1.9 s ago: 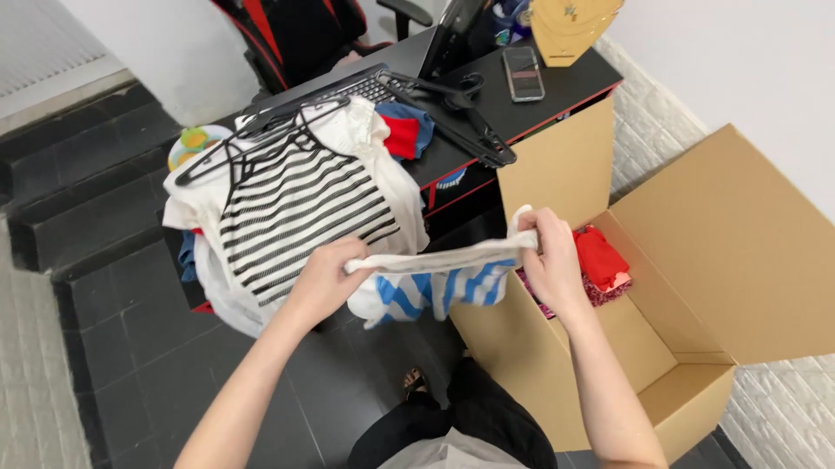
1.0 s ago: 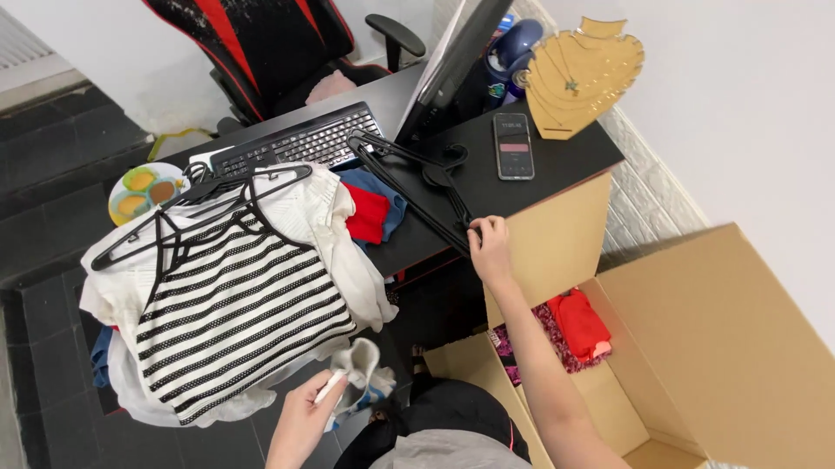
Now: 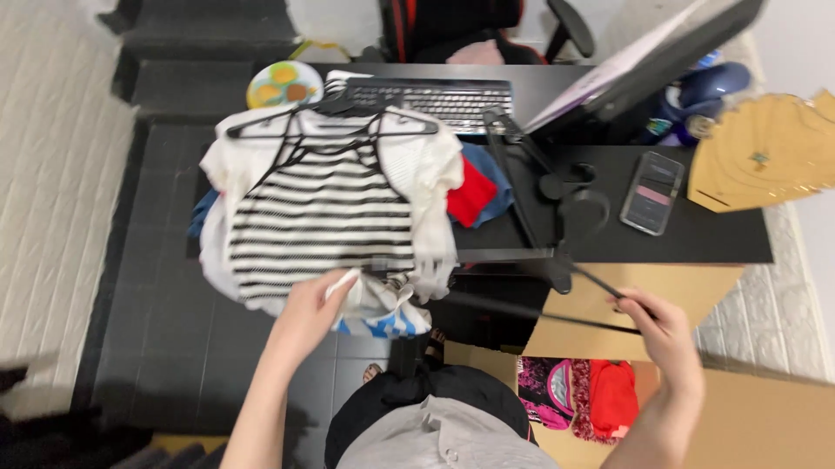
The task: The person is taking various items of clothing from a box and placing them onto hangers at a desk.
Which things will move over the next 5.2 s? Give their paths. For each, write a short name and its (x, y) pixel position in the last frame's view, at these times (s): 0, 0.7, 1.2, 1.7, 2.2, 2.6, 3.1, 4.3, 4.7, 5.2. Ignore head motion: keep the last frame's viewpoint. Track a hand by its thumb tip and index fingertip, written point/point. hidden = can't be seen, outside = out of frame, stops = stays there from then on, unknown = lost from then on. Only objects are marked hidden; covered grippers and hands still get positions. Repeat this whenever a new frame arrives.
blue and white striped jersey: (382, 310) (367, 322) (359, 333) (348, 327) (371, 320) (405, 312) (406, 304) (415, 297) (393, 304) (373, 289)
black plastic hanger: (548, 284) (395, 321) (337, 343) (306, 339) (318, 340) (345, 332) (352, 310) (382, 305) (350, 305) (324, 256)
left hand: (355, 277)/(365, 283) (302, 320)/(318, 311) (303, 357)/(325, 329) (267, 351)/(275, 339) (285, 352)/(305, 326) (299, 351)/(322, 332) (313, 315)/(323, 298) (287, 336)/(285, 315) (259, 329)/(266, 315) (225, 309)/(190, 290)
right hand: (623, 303)/(611, 301) (507, 318)/(497, 315) (462, 330)/(462, 324) (476, 319)/(501, 320) (454, 288)/(457, 269) (523, 286)/(526, 280) (493, 296)/(519, 306) (456, 282)/(454, 277) (483, 292)/(474, 286) (473, 243)/(466, 245)

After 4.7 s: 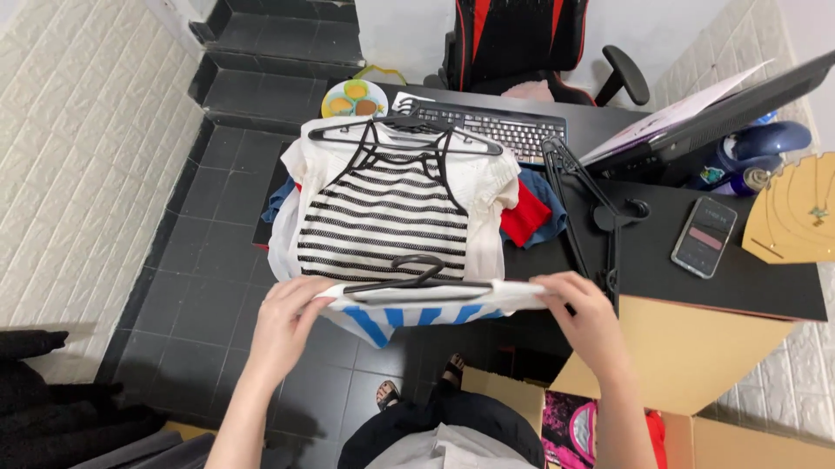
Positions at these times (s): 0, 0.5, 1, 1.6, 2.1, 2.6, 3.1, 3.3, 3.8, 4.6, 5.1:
blue and white striped jersey: (428, 310) (413, 289) (408, 215) (399, 229) (386, 202) stops
black plastic hanger: (420, 284) (401, 237) (435, 49) (410, 94) (414, 112) stops
red ruffled top: (655, 436) (655, 436) (655, 436) (655, 436) (655, 436) (655, 436) (655, 436) (655, 436) outside outside outside
left hand: (332, 297)/(339, 286) (305, 274)/(280, 251) (332, 238)/(332, 253) (317, 210)/(307, 200) (437, 237)/(447, 237) (495, 342)/(504, 346) (540, 416)/(536, 424) (514, 417)/(511, 420) (490, 391)/(487, 393) outside outside/(694, 460)
right hand: (539, 294)/(531, 286) (535, 245)/(526, 248) (551, 115)/(545, 131) (490, 124)/(495, 125) (533, 231)/(530, 232) (523, 437)/(517, 435) outside outside (610, 463)/(606, 467) outside outside

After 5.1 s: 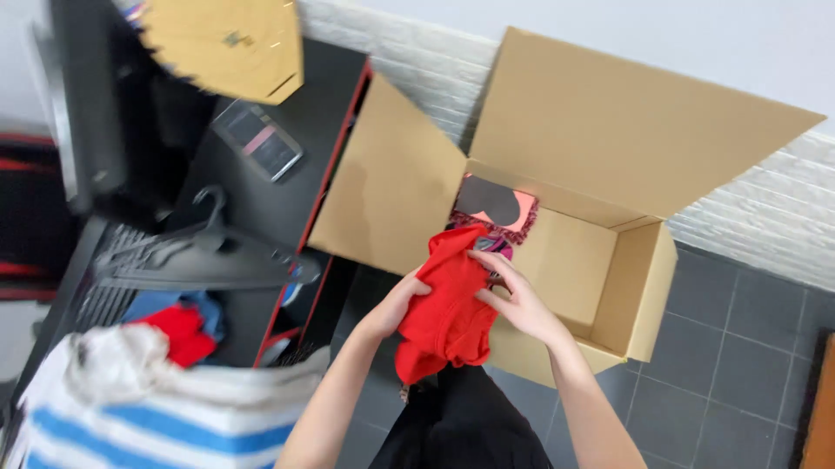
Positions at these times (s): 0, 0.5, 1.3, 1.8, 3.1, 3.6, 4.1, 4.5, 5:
red ruffled top: (446, 306) (332, 387) outside outside outside outside outside outside outside
black notched plastic hanger: hidden hidden (180, 305) (180, 305) (185, 273) (208, 294) (187, 443) outside outside
left hand: (447, 283)/(453, 255) (340, 407)/(339, 395) outside outside outside outside outside outside outside
right hand: (472, 292)/(469, 253) (363, 403)/(349, 391) (434, 403)/(403, 386) (399, 418)/(380, 412) (296, 251)/(306, 254) (341, 240)/(343, 239) (325, 306)/(327, 315) (275, 331)/(275, 343) (241, 341)/(236, 353)

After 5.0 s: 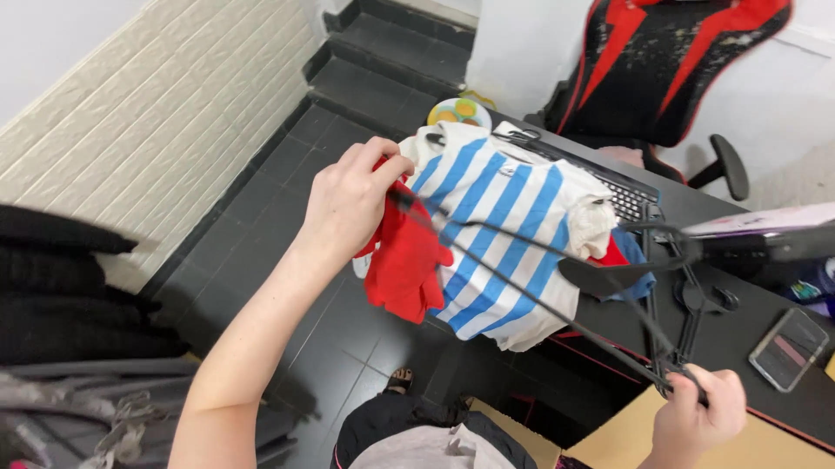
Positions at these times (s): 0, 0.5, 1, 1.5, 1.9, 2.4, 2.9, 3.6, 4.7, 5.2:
red ruffled top: (404, 258) (336, 298) (301, 313) (348, 306) (341, 312) (365, 294) (417, 294) (442, 303) (467, 305) (481, 316)
black notched plastic hanger: (574, 280) (528, 261) (438, 253) (442, 227) (456, 185) (457, 186) (397, 263) (436, 266) (484, 267) (502, 271)
left hand: (374, 168)/(399, 171) (276, 208)/(284, 214) (270, 244)/(271, 229) (296, 243)/(294, 258) (339, 236)/(330, 236) (325, 251)/(320, 235) (307, 305)/(316, 290) (344, 289)/(356, 276) (370, 260)/(364, 257) (405, 277)/(410, 261)
right hand: (683, 371)/(683, 373) (643, 322)/(640, 319) (554, 274)/(561, 272) (564, 224)/(562, 239) (598, 230)/(587, 229) (435, 276)/(428, 264) (541, 242)/(521, 224) (565, 260)/(551, 244) (554, 288)/(559, 283) (571, 298)/(575, 296)

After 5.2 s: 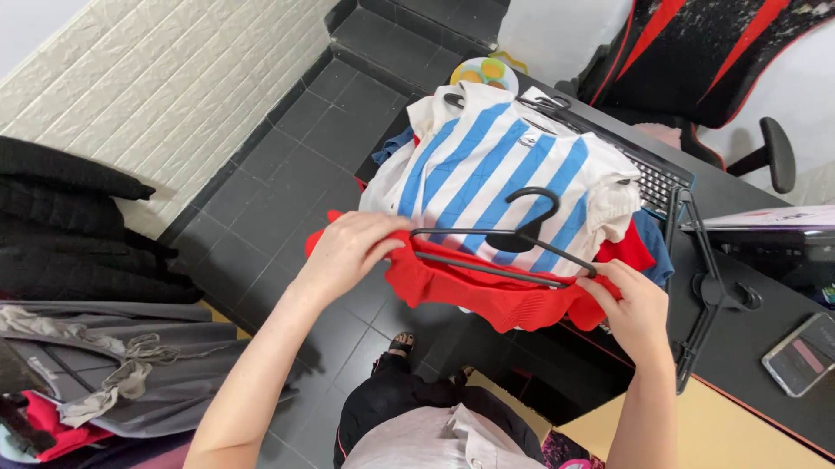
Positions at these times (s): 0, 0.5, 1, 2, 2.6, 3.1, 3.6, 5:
red ruffled top: (483, 289) (501, 297) (498, 228) (516, 182) stops
black notched plastic hanger: (509, 245) (500, 266) (563, 181) (549, 118) stops
left hand: (404, 242)/(411, 226) (412, 264)/(409, 253) (453, 218)/(447, 194) (476, 157)/(465, 157) (563, 301)/(559, 300) (576, 431)/(573, 433) (486, 405)/(488, 407) outside
right hand: (580, 279)/(584, 277) (602, 298)/(600, 289) (645, 236)/(643, 228) (664, 398)/(650, 382) unknown

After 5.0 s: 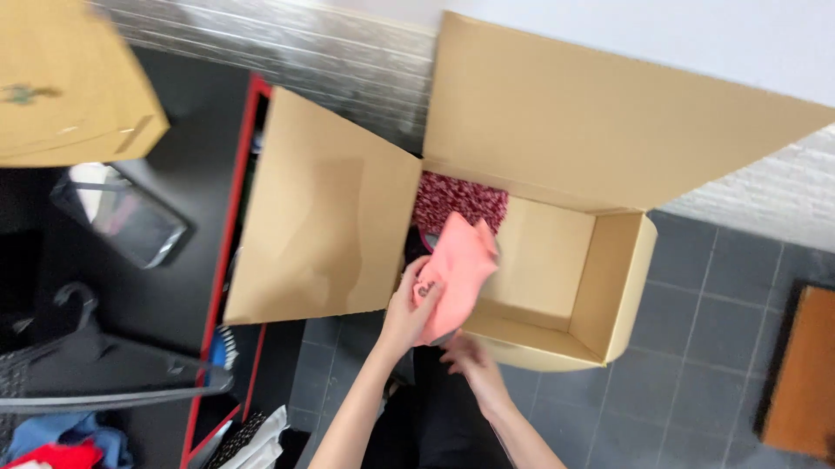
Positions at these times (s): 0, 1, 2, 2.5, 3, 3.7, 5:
pink top with gray heart: (454, 276) outside (342, 420) (302, 384) outside outside outside
black plastic hanger: (91, 358) (91, 358) (91, 358) (91, 358) (91, 358) (84, 373) outside
left hand: (441, 287)/(432, 261) outside outside outside outside outside outside
right hand: (454, 358)/(449, 337) outside outside outside (193, 463)/(193, 443) (141, 339)/(144, 327) outside

